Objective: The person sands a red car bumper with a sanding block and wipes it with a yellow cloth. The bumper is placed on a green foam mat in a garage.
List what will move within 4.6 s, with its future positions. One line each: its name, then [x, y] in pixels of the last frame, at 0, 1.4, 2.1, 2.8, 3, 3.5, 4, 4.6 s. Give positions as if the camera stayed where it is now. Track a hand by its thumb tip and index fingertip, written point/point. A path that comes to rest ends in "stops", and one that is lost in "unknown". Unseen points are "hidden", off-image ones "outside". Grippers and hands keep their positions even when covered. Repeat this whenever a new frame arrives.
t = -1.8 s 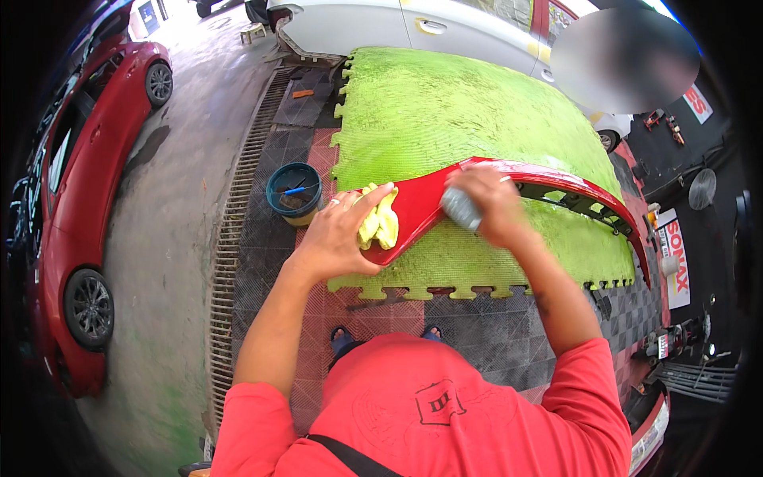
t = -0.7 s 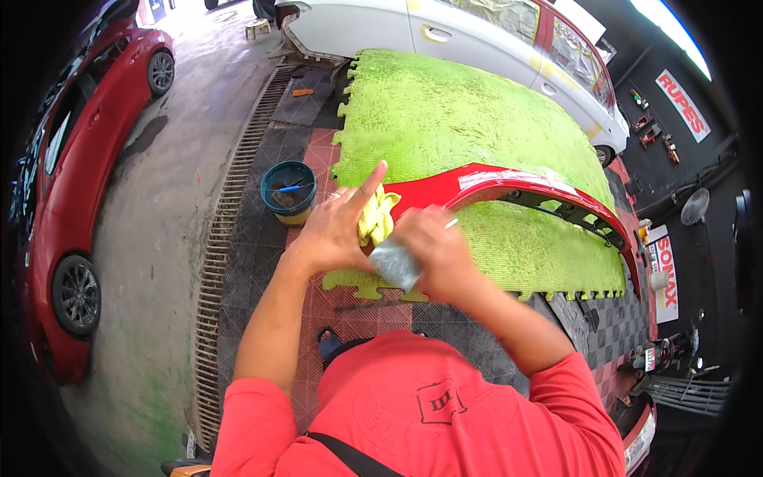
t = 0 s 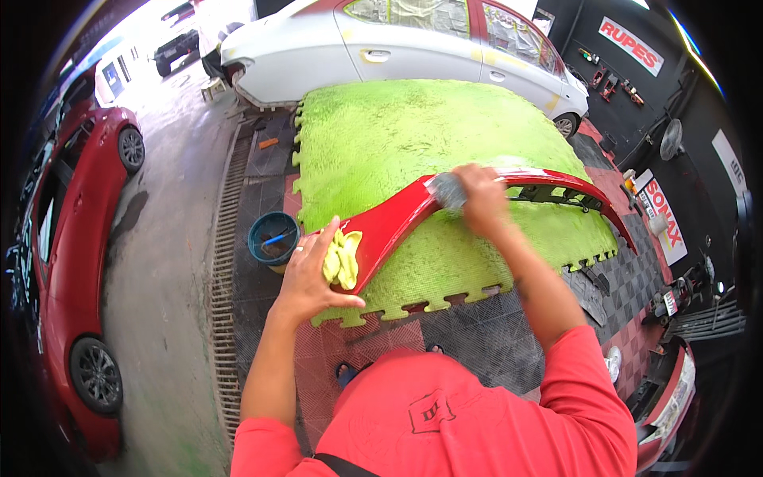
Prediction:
red car body panel: [423, 194] [423, 194] [416, 200] [433, 182] [416, 198] [419, 192] [405, 207] [402, 204]
gray sanding block: [447, 191] [445, 188] [453, 203] [416, 224] [447, 197] [382, 242] [332, 258] [321, 255]
yellow cloth: [342, 258] [288, 303] [312, 298] [308, 296] [309, 296] [310, 297] [316, 295] [301, 300]
left hand: [360, 302]/[334, 217] [305, 300]/[286, 277] [321, 299]/[323, 262] [318, 298]/[320, 262] [320, 297]/[321, 262] [320, 299]/[321, 264] [324, 298]/[325, 263] [315, 296]/[307, 277]
right hand: [465, 196]/[457, 175] [454, 189]/[446, 165] [466, 208]/[447, 180] [431, 228]/[399, 207] [456, 202]/[436, 181] [396, 239]/[369, 221] [349, 258]/[320, 244] [338, 254]/[307, 244]

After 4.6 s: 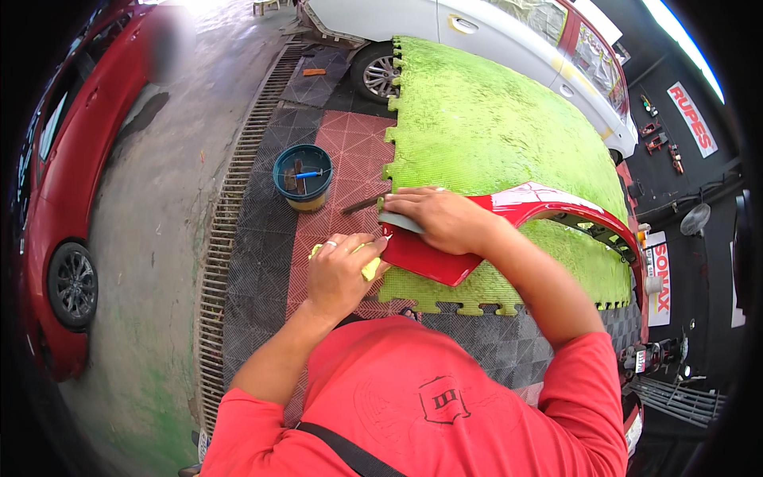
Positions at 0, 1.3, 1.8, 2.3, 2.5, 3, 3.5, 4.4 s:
red car body panel: [513, 204] [509, 208] [495, 213] [499, 211] [500, 211] [497, 213] [503, 210] [510, 208]
gray sanding block: [401, 221] [399, 235] [406, 261] [403, 257] [399, 235] [401, 268] [399, 254] [411, 234]
yellow cloth: [367, 266] [370, 259] [378, 250] [376, 248] [377, 249] [375, 252] stops
left hand: [385, 266]/[382, 243] [393, 269]/[382, 241] [405, 267]/[384, 223] [403, 268]/[382, 221] [404, 268]/[384, 223] [404, 267]/[385, 223] [400, 270]/[383, 227] [404, 274]/[382, 229]
right hand: [420, 226]/[386, 204] [419, 241]/[393, 208] [427, 265]/[395, 233] [420, 260]/[392, 231] [419, 240]/[394, 209] [422, 265]/[392, 235] [416, 254]/[392, 221] [431, 236]/[403, 208]

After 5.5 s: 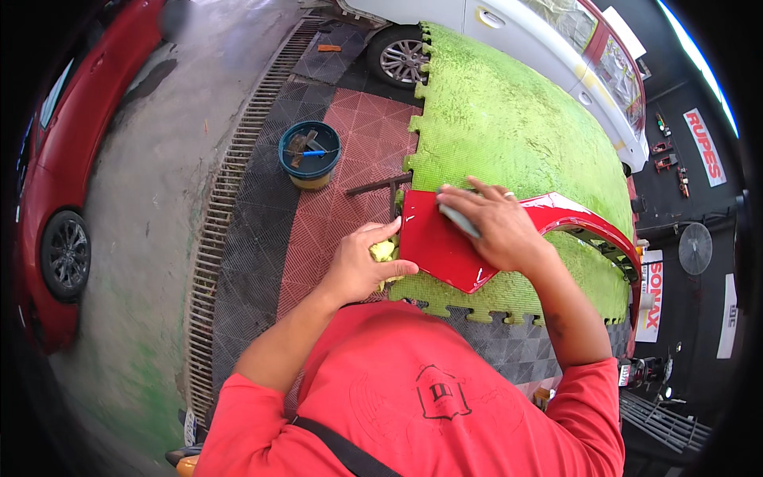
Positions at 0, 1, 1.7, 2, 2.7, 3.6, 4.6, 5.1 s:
red car body panel: [539, 213] [533, 219] [533, 214] [518, 213] [532, 224] [527, 218] [528, 213] [537, 210]
gray sanding block: [459, 219] [416, 268] [424, 227] [516, 268] [470, 320] [436, 312] [554, 224] [567, 227]
yellow cloth: [383, 250] [386, 250] [383, 251] [387, 245] [387, 240] [398, 232] [386, 225] [384, 223]
left hand: [414, 272]/[397, 223] [416, 270]/[398, 222] [416, 272]/[399, 218] [418, 277]/[409, 204] [408, 257]/[412, 201] [404, 252]/[412, 205] [407, 246]/[405, 200] [405, 245]/[404, 202]
right hand: [470, 226]/[449, 193] [435, 269]/[414, 234] [442, 229]/[418, 199] [521, 280]/[500, 233] [479, 322]/[464, 287] [445, 313]/[438, 275] [552, 221]/[552, 201] [565, 221]/[566, 204]

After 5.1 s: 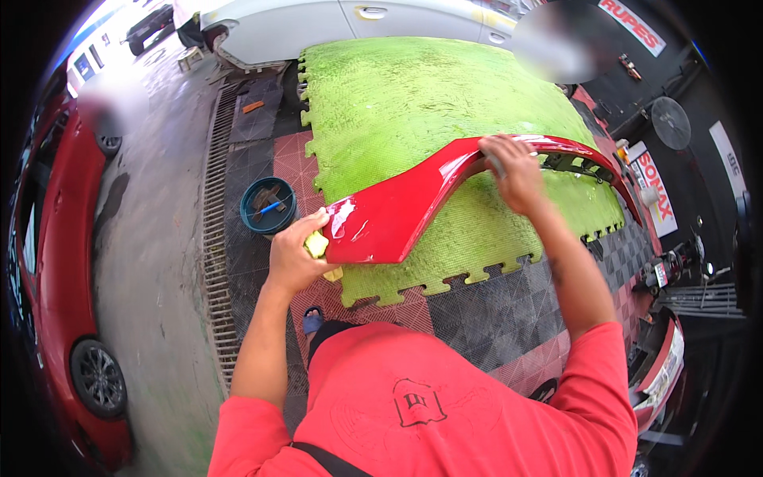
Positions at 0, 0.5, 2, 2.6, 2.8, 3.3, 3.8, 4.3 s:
red car body panel: [451, 165] [448, 172] [460, 166] [504, 157] [467, 178] [487, 192] [478, 187] [478, 203]
gray sanding block: [494, 163] [360, 274] [453, 254] [454, 359] [427, 369] [386, 250] [391, 235] [383, 230]
yellow cloth: [317, 244] [338, 253] [388, 226] [483, 207] [509, 196] [531, 180] [511, 174] [522, 194]
left hand: [345, 255]/[326, 219] [351, 265]/[339, 224] [378, 233]/[393, 208] [490, 214]/[489, 196] [510, 209]/[507, 186] [512, 206]/[562, 177] [492, 197]/[537, 185] [495, 207]/[537, 195]
right hand: [487, 159]/[481, 143] [370, 275]/[364, 243] [451, 248]/[469, 238] [451, 365]/[462, 367] [421, 367]/[425, 376] [341, 235]/[379, 235] [342, 227]/[380, 227] [333, 225]/[370, 223]

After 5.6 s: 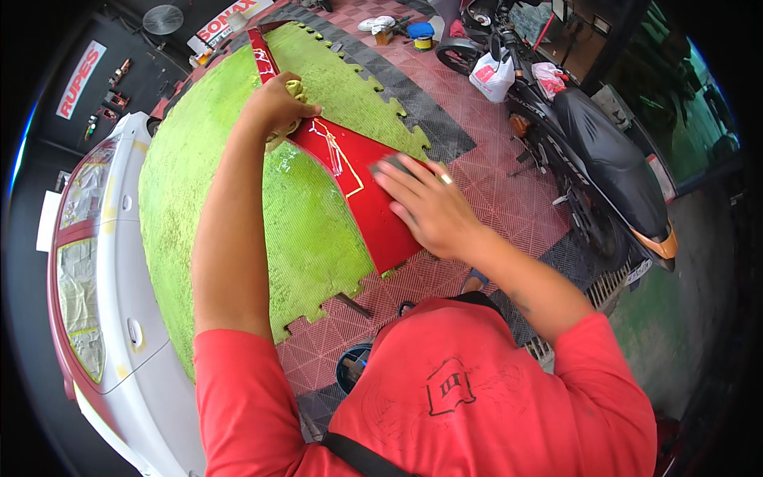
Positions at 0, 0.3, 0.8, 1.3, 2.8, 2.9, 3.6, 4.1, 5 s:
gray sanding block: [389, 167] [371, 154] [341, 135] [403, 230] [412, 176] [411, 169] [437, 208] [431, 170] [359, 135]
right hand: [397, 209]/[383, 175] [374, 193]/[367, 158] [348, 178]/[335, 144] [412, 282]/[390, 252] [405, 234]/[408, 197] [404, 220]/[408, 183] [425, 244]/[432, 209] [420, 213]/[429, 180] [355, 179]/[348, 146]

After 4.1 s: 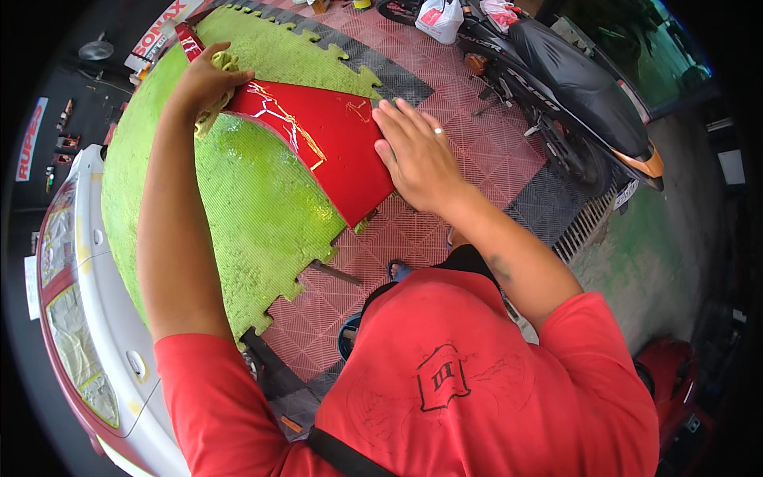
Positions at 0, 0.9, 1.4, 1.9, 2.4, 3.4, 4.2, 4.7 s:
gray sanding block: [383, 107] [297, 89] [385, 147] [392, 160] [371, 183] [328, 133] [351, 186] [365, 190]
right hand: [381, 155]/[383, 119] [302, 136]/[288, 104] [424, 186]/[390, 165] [433, 181]/[390, 189] [417, 200]/[372, 213] [349, 203]/[325, 163] [361, 248]/[337, 208] [368, 241]/[346, 199]

